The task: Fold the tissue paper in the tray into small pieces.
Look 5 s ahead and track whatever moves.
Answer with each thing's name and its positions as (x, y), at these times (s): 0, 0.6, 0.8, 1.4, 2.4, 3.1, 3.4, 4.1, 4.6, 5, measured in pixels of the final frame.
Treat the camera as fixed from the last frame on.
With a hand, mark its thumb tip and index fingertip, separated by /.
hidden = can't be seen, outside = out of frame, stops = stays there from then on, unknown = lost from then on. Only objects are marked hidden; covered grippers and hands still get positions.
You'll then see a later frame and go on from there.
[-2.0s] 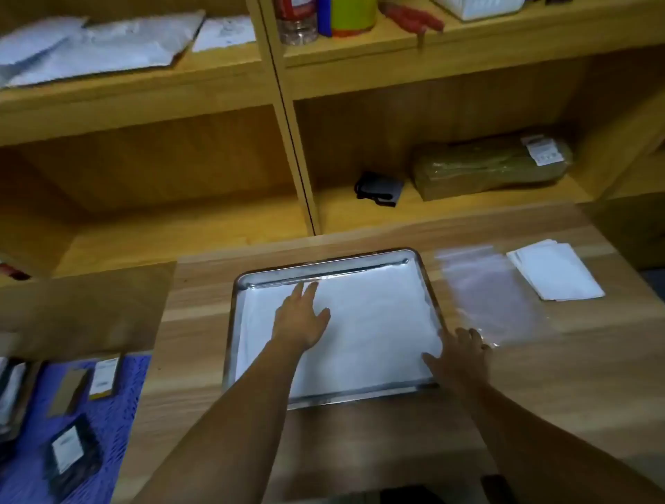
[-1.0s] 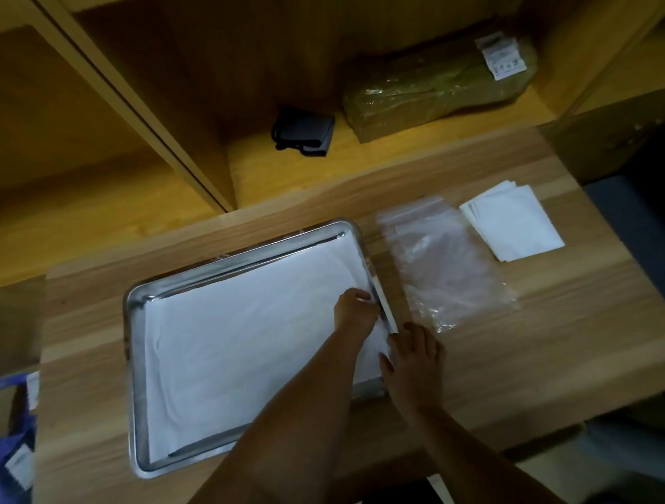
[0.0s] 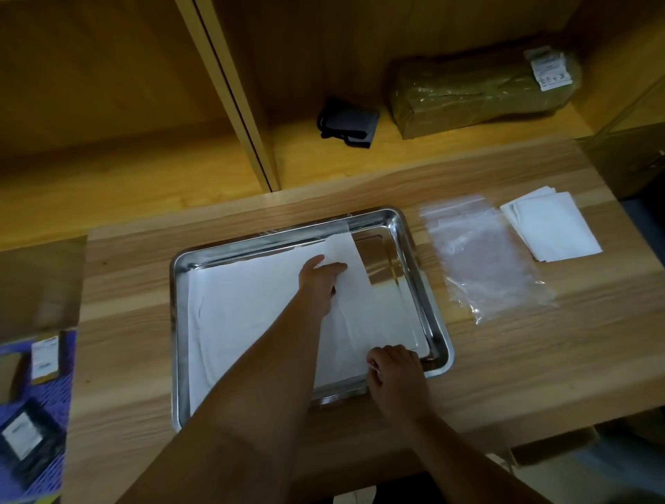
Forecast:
left hand: (347, 265)/(328, 256) (312, 268)/(318, 253) (310, 267)/(316, 250) (311, 259)/(290, 243) (325, 272)/(314, 250) (331, 278)/(311, 255) (327, 281)/(306, 258) (229, 344)/(232, 341) (200, 367)/(191, 375) (201, 368)/(195, 378)
right hand: (368, 382)/(369, 372) (339, 363)/(339, 361) (332, 365)/(336, 362) (371, 326)/(382, 323) (346, 293)/(349, 268) (338, 271)/(339, 243) (335, 266)/(339, 238) (305, 285)/(307, 265) (207, 312)/(204, 317) (198, 304)/(198, 317)

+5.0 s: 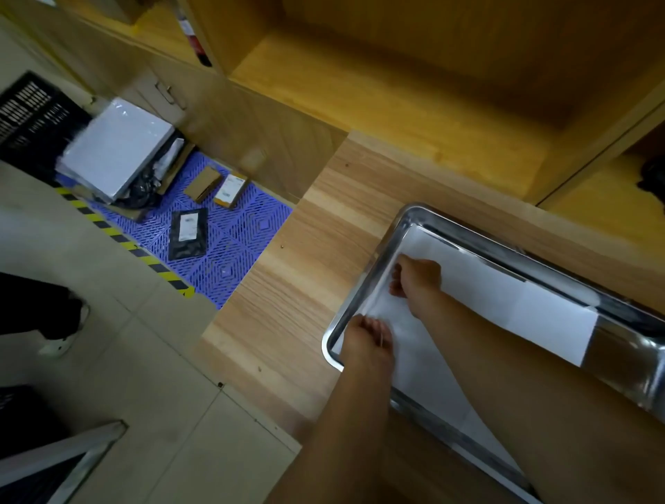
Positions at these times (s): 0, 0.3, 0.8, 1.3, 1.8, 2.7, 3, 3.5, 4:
large white tissue sheet: (470, 338) (476, 347) (478, 350) (479, 353) (483, 355) (482, 350) stops
left hand: (369, 316)/(368, 324) (377, 323)/(379, 324) (383, 327)/(386, 335) (418, 364)/(408, 373) (429, 377)/(429, 380) (397, 355)/(384, 356) (384, 358)/(383, 358) (404, 316)/(396, 306) (404, 316)/(399, 308)
right hand: (400, 260)/(392, 272) (399, 259)/(397, 273) (435, 274)/(440, 267) (454, 269)/(450, 268) (471, 285)/(469, 276) (432, 380)/(434, 386) (427, 390)/(424, 390) (452, 328)/(471, 308) (454, 298)/(474, 265)

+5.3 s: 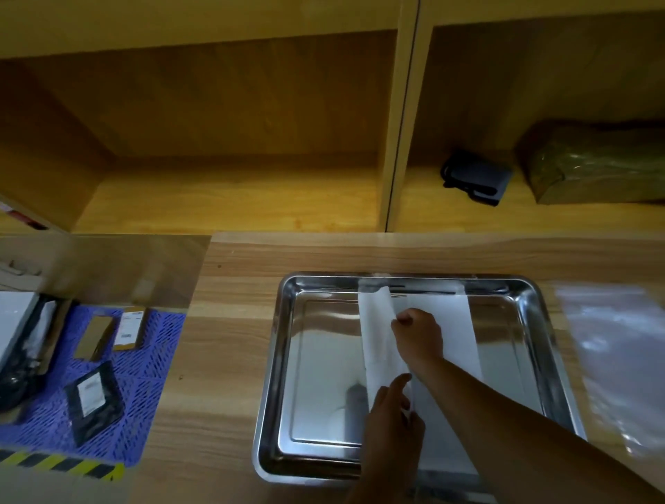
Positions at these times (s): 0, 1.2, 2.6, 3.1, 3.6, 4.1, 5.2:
large white tissue sheet: (421, 369) (439, 373) (444, 375) (458, 357) (472, 339) (497, 364) (453, 401)
left hand: (419, 406)/(414, 376) (496, 440)/(496, 416) (410, 374)/(401, 364) (422, 349)/(421, 332) (423, 309)/(424, 306) (430, 300)/(466, 310) (433, 386)/(429, 361)
right hand: (398, 320)/(394, 321) (470, 335)/(471, 332) (488, 377)/(492, 353) (516, 355)/(506, 330) (534, 324)/(539, 325) (560, 300)/(531, 308) (468, 386)/(467, 367)

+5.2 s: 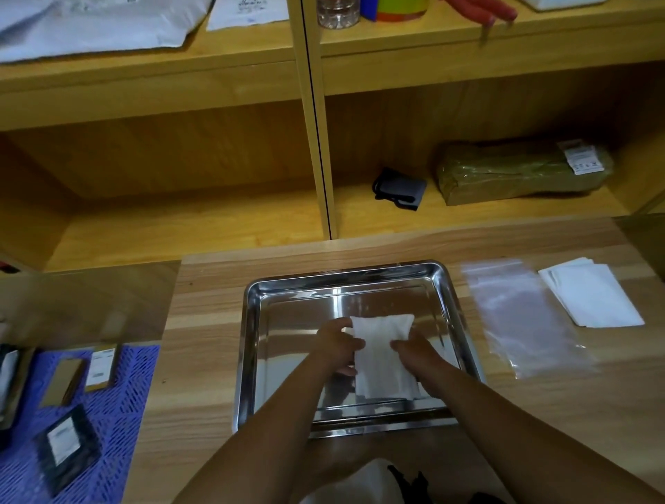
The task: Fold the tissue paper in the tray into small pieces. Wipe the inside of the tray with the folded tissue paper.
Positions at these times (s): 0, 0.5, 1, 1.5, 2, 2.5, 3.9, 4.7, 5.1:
large white tissue sheet: (382, 353) (384, 372) (454, 342) (414, 354) (309, 367) (253, 372) (346, 319) (264, 353) (412, 298)
left hand: (365, 343)/(363, 327) (378, 351)/(386, 342) (250, 336)/(251, 336) (242, 387)/(252, 380) (240, 385)/(248, 374) (240, 384)/(249, 371) (244, 380)/(253, 370) (245, 382)/(255, 372) (244, 380)/(254, 364)
right hand: (390, 340)/(393, 329) (378, 365)/(380, 355) (461, 354)/(464, 341) (413, 369)/(419, 350) (300, 376)/(311, 361) (243, 382)/(254, 373) (346, 316)/(351, 310) (264, 349)/(261, 339) (416, 302)/(422, 294)

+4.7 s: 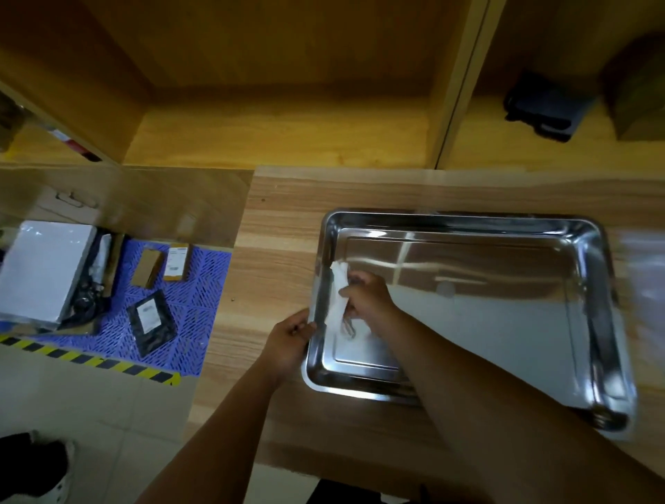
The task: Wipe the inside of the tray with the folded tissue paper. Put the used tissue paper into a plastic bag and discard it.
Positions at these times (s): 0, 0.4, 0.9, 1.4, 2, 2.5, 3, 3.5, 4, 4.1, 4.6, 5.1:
large white tissue sheet: (338, 296) (541, 266) (489, 243) (354, 232) (339, 265) (455, 318) (617, 430) outside outside outside outside outside
clear plastic zip bag: (646, 301) (646, 301) (646, 301) (646, 301) (646, 301) (646, 301) (646, 301) (646, 301) (646, 301) (646, 301) (653, 318) outside
left hand: (315, 324)/(326, 314) (315, 322)/(327, 307) (309, 325)/(319, 303) (306, 326)/(313, 298) (312, 323)/(319, 301) (448, 286)/(451, 291) (604, 379)/(601, 361) outside outside outside outside outside
right hand: (338, 292)/(335, 280) (548, 274)/(557, 264) (475, 258)/(486, 248) (341, 252)/(347, 234) (343, 257)/(343, 245) (452, 310)/(447, 281) (612, 422)/(579, 392) outside outside outside outside outside

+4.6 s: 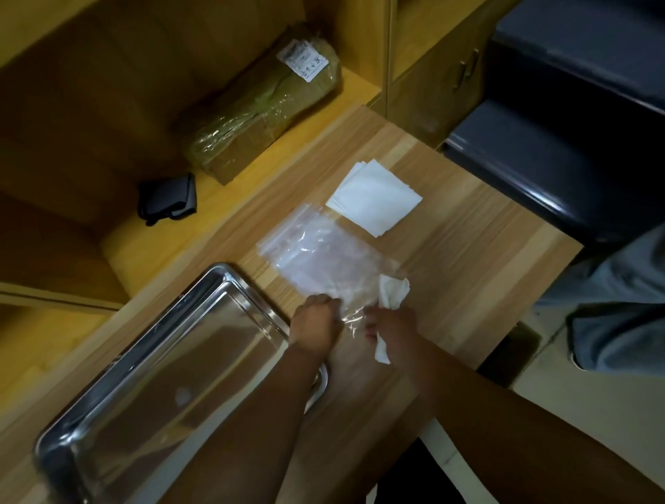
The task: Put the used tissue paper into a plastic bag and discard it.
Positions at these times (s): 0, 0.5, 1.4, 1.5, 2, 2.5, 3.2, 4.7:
large white tissue sheet: (390, 307) (418, 319) (495, 379) (472, 375) (337, 392) (333, 366) (376, 348) (372, 421)
clear plastic zip bag: (332, 268) (347, 286) (375, 365) (341, 369) (345, 401) (336, 389) (326, 334) (335, 377)
left hand: (338, 318)/(340, 306) (327, 310)/(312, 288) (293, 375)/(298, 375) (295, 380)/(296, 383) (324, 423)/(310, 425) (304, 379)/(286, 391) (264, 357)/(291, 336) (350, 398)/(380, 387)
right hand: (360, 314)/(366, 317) (387, 325)/(382, 325) (454, 376)/(457, 380) (435, 382)/(442, 380) (306, 421)/(322, 407) (332, 411)/(339, 399) (350, 375)/(358, 363) (356, 420)/(355, 407)

